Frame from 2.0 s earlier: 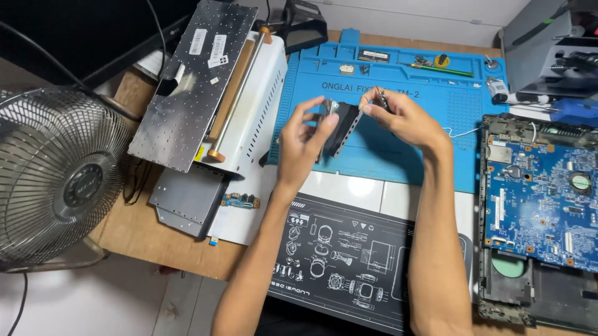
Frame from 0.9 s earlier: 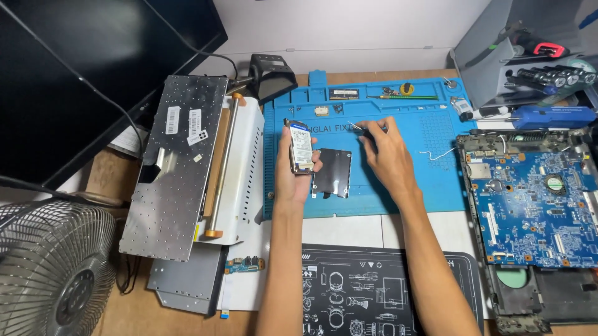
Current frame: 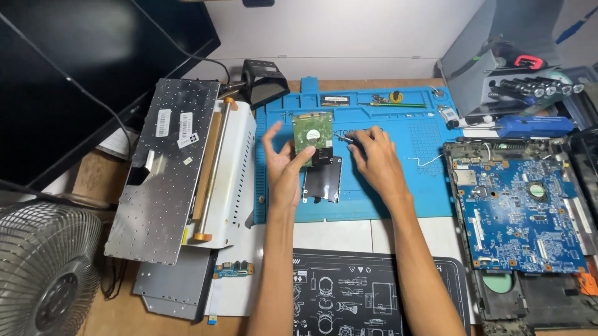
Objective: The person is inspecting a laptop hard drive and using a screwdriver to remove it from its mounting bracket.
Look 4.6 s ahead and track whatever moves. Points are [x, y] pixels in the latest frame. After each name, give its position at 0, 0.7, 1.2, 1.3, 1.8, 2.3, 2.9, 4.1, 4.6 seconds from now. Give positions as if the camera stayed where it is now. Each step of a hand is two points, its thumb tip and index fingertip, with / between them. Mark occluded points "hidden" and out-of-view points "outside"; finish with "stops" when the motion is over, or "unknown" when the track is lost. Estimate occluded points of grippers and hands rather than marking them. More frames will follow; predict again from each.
laptop hard drive: [313, 136] [298, 148] [298, 153] [297, 153] [314, 147] [290, 156] [288, 160] stops
perforated metal drive bracket with black lining: [323, 179] [323, 179] [323, 179] [323, 179] [323, 179] [323, 179] [323, 179] [331, 188] [368, 127]
black and silver precision screwdriver: [352, 141] [349, 142] [346, 141] [345, 142] [347, 146] [348, 147] [346, 147] [342, 156] [342, 156]
left hand: [315, 148]/[282, 121] [298, 149]/[291, 138] [297, 142]/[298, 140] [295, 141]/[299, 140] [327, 163]/[313, 138] [287, 141]/[296, 140] [295, 160]/[286, 129] [255, 144]/[284, 127] [261, 146]/[284, 129]
right hand: [351, 148]/[348, 138] [351, 147]/[349, 138] [351, 148]/[348, 138] [350, 148]/[348, 139] [350, 148]/[348, 139] [350, 149]/[348, 139] [350, 149]/[348, 140] [330, 180]/[336, 172] [368, 134]/[366, 123]

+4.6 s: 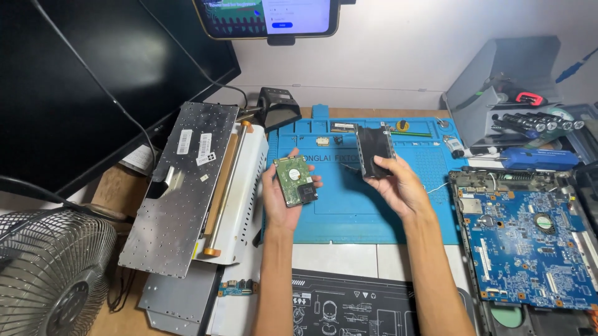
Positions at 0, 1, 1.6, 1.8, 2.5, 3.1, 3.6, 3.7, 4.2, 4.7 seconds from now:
laptop hard drive: [295, 180] [294, 174] [293, 172] [292, 173] [300, 169] hidden hidden hidden hidden hidden
perforated metal drive bracket with black lining: [375, 152] [304, 172] [304, 172] [305, 171] [302, 170] [309, 174] [305, 173] [305, 174] [288, 168] [292, 174]
left hand: [273, 166]/[294, 151] [280, 160]/[298, 146] [273, 157]/[299, 145] [274, 157]/[301, 145] [295, 156]/[305, 145] [313, 175]/[308, 150] [311, 173]/[304, 148] [312, 172]/[306, 151] [294, 163]/[284, 151] [301, 164]/[273, 158]
right hand: [374, 159]/[373, 149] [295, 191]/[308, 158] [298, 191]/[308, 163] [297, 190]/[308, 162] [303, 186]/[308, 162] [302, 76]/[332, 30] [336, 113]/[341, 87] [346, 125]/[347, 109] [355, 176]/[364, 168] [350, 174]/[355, 166]

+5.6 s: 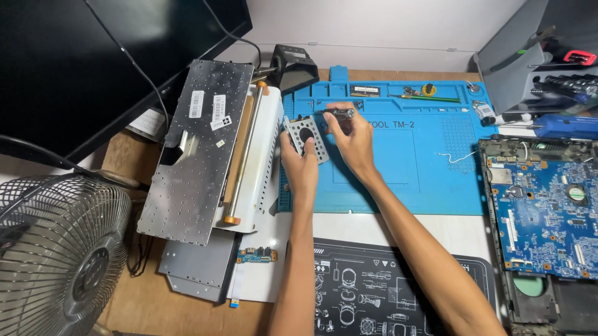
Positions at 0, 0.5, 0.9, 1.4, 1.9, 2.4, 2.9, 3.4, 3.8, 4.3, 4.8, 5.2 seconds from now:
perforated metal drive bracket with black lining: [306, 140] [305, 140] [314, 142] [329, 143] [332, 143] [333, 146] [335, 145] [340, 147] [332, 144] [324, 142] stops
black and silver precision screwdriver: [340, 113] [333, 114] [377, 127] [380, 131] [384, 131] [383, 130] [380, 130] [383, 126] [403, 125] [372, 136] [371, 140] [371, 143]
left hand: [307, 136]/[283, 129] [307, 134]/[284, 127] [311, 134]/[286, 101] [338, 136]/[342, 131] [346, 137]/[344, 135] [343, 136]/[346, 136] [343, 137]/[349, 139] [352, 138]/[353, 135] [328, 138]/[329, 118] [321, 140]/[319, 115] stops
right hand: [326, 114]/[325, 108] [323, 117]/[321, 106] [371, 127]/[367, 119] [373, 132]/[368, 126] [375, 131]/[369, 126] [375, 131]/[369, 125] [375, 132]/[368, 125] [378, 130]/[382, 119] [400, 127]/[440, 111] [365, 144]/[386, 125] [373, 140]/[385, 128] [376, 140]/[386, 134]

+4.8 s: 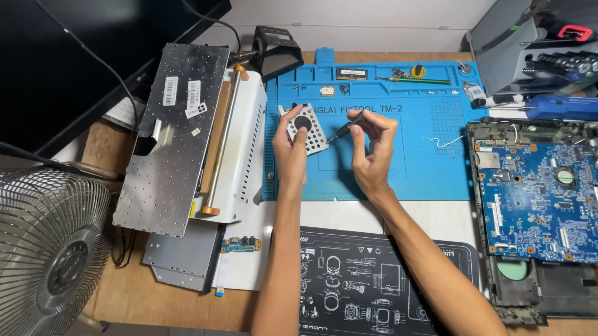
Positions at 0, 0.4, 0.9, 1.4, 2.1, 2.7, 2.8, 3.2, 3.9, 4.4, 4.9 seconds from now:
right hand: [353, 126]/[364, 113] [356, 126]/[366, 119] [354, 128]/[363, 117] [352, 129]/[365, 121] [350, 127]/[365, 116] [343, 130]/[362, 112] [345, 129]/[360, 110] [337, 132]/[357, 110] [336, 133]/[358, 111] [335, 133]/[357, 108] [334, 133]/[353, 105]

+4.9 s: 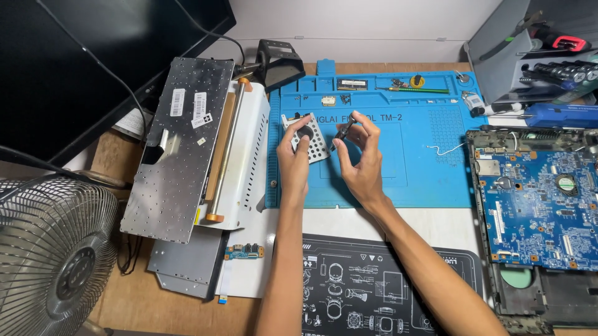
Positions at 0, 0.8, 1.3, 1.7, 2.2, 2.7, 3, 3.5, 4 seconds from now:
black and silver precision screwdriver: [344, 132] [345, 136] [345, 136] [346, 136] [346, 134] [349, 133] [348, 134] [367, 130] [383, 124]
left hand: [305, 135]/[310, 112] [305, 135]/[311, 112] [305, 136]/[312, 113] [306, 135]/[312, 111] [306, 136]/[311, 112] [306, 137]/[311, 112] [306, 137]/[311, 112] [305, 136]/[307, 110] [303, 134]/[291, 105]
right hand: [335, 141]/[354, 114] [335, 142]/[357, 120] [334, 142]/[356, 122] [334, 142]/[357, 122] [336, 139]/[362, 115] [337, 138]/[343, 130] [335, 139]/[342, 133] [355, 128]/[359, 121] [379, 118]/[381, 115]

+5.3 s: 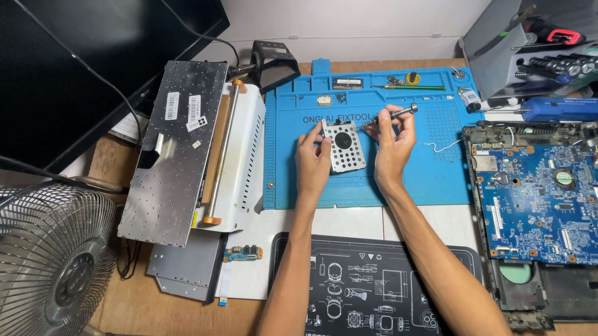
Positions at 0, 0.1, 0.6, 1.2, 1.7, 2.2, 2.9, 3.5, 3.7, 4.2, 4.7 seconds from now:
left hand: [326, 141]/[320, 124] [325, 141]/[319, 124] [322, 140]/[323, 121] [323, 138]/[325, 121] [323, 139]/[324, 125] [326, 142]/[326, 131] [324, 139]/[325, 129] [312, 127]/[315, 119] [296, 109]/[296, 103] [291, 101]/[291, 102] [292, 102]/[288, 101]

